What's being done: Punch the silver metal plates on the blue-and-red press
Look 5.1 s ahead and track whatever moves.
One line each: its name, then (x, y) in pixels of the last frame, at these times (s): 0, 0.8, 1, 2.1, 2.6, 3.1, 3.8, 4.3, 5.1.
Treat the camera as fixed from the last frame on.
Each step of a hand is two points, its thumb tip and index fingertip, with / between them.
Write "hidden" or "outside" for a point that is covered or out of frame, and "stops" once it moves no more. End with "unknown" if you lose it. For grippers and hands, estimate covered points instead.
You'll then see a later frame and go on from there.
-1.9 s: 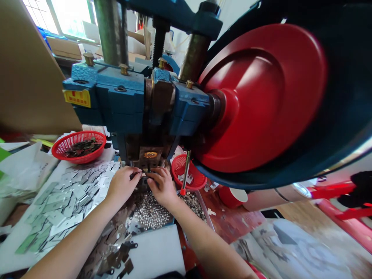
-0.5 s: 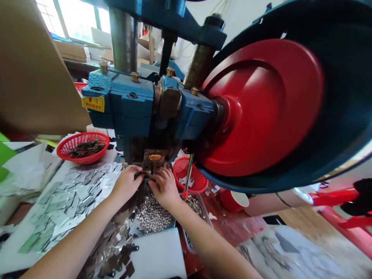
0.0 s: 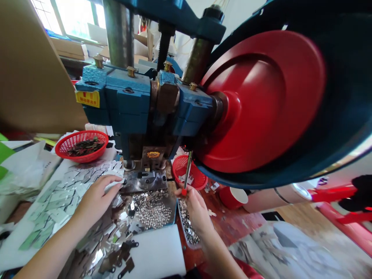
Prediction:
rectangular silver metal plate: (149, 176) (149, 174) (166, 170) hidden hidden hidden hidden hidden hidden
rectangular silver metal plate: hidden hidden hidden (122, 206) (134, 195) (140, 198) (146, 189) (145, 190) (147, 172)
left hand: (119, 183)/(120, 180) (109, 186)/(110, 178) (114, 184)/(113, 178) (117, 197)/(118, 200) (128, 199)/(130, 188) (134, 202)/(137, 190) (141, 186)/(139, 184) (140, 187)/(138, 185) (145, 171)/(145, 168)
right hand: (189, 189)/(179, 186) (150, 173)/(152, 169) (173, 173)/(171, 173) (159, 183)/(155, 185) (148, 172)/(148, 173) (151, 199)/(146, 199) (153, 190)/(150, 182) (152, 190)/(148, 183) (152, 172)/(151, 168)

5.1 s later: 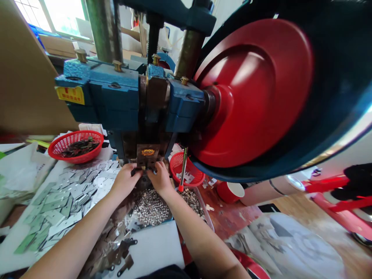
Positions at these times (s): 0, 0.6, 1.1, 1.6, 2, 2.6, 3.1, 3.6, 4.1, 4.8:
metal hinge piece with tab: hidden hidden hidden hidden hidden hidden (127, 190) (133, 183) (138, 173) (140, 173)
left hand: (142, 169)/(142, 167) (133, 172)/(134, 167) (130, 201)/(130, 195) (126, 202)/(126, 198) (124, 204)/(124, 203) (121, 195)/(123, 193) (122, 192)/(122, 188) (129, 184)/(129, 181) (136, 172)/(135, 172) (138, 171)/(138, 170)
right hand: (149, 170)/(147, 166) (158, 172)/(155, 168) (167, 191)/(162, 190) (162, 185)/(159, 179) (159, 186)/(156, 182) (147, 171)/(146, 172) (142, 179)/(141, 174) (146, 176)/(143, 169) (148, 176)/(145, 169) (145, 179)/(144, 172)

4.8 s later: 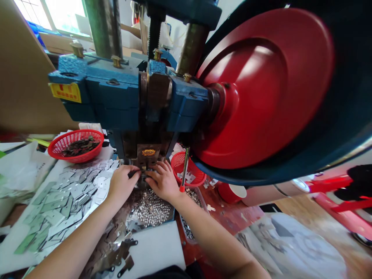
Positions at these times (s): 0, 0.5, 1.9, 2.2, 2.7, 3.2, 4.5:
left hand: (139, 171)/(139, 170) (137, 170)/(139, 168) (127, 174)/(127, 169) (104, 190)/(106, 185) (90, 200)/(92, 197) (105, 194)/(99, 191) (110, 192)/(110, 185)
right hand: (146, 179)/(144, 173) (149, 176)/(147, 170) (176, 179)/(170, 174) (182, 187)/(175, 183) (157, 174)/(157, 169) (182, 174)/(180, 170) (146, 180)/(144, 172)

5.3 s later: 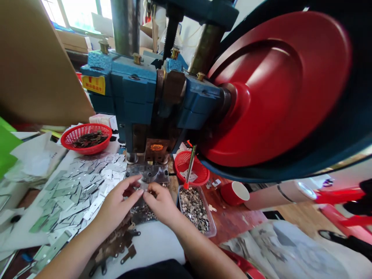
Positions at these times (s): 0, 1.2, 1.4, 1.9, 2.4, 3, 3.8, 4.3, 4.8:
rectangular silver metal plate: (143, 185) (149, 167) stops
metal hinge piece with tab: hidden hidden hidden hidden hidden hidden hidden (135, 174) (141, 167)
left hand: (141, 189)/(140, 179) (146, 166)/(147, 164) (146, 166)/(150, 162) (132, 176)/(134, 172) (125, 195)/(126, 190) (140, 197)/(140, 197) (138, 190)/(137, 193) (132, 179)/(134, 173) (138, 165)/(140, 165)
right hand: (145, 191)/(145, 194) (153, 167)/(152, 164) (153, 167)/(151, 162) (172, 185)/(168, 184) (165, 189)/(165, 192) (164, 181)/(161, 182) (155, 172)/(150, 169) stops

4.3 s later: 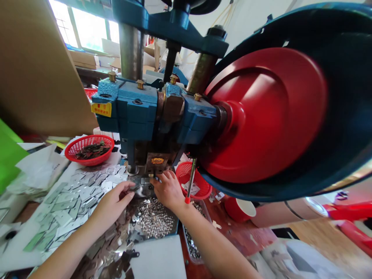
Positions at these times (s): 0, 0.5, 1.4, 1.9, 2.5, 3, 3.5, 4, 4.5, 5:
metal hinge piece with tab: (135, 187) (142, 179) (142, 181) (143, 179) (144, 179) (146, 179) (146, 178) (147, 177) (147, 177) (143, 180)
left hand: (133, 192)/(134, 186) (139, 178)/(140, 177) (138, 180)/(139, 177) (141, 177)/(143, 176) (142, 177)/(144, 176) (145, 177)/(146, 177) (145, 177)/(146, 175) (146, 177)/(148, 175) (145, 175)/(147, 173) (135, 189)/(136, 177)
right hand: (155, 185)/(150, 181) (153, 185)/(149, 182) (153, 182)/(151, 182) (149, 186)/(149, 182) (149, 187)/(149, 181) (152, 187)/(150, 180) (151, 189)/(150, 180) (152, 187)/(151, 178) (157, 187)/(154, 180) (195, 200)/(182, 198)

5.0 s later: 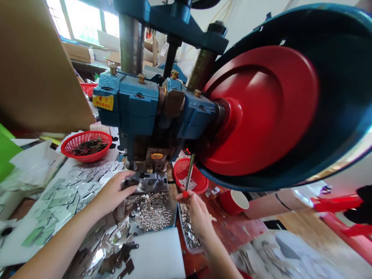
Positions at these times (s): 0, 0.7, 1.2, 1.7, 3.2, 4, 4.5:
rectangular silver metal plate: hidden hidden hidden hidden (128, 200) (138, 194) (147, 183)
left hand: (134, 184)/(134, 173) (134, 182)/(134, 170) (109, 198)/(110, 194) (122, 209)/(120, 196) (127, 202)/(128, 192) (134, 198)/(137, 188) (143, 183)/(144, 182)
right hand: (192, 194)/(180, 193) (188, 192)/(178, 190) (174, 182)/(170, 177) unknown

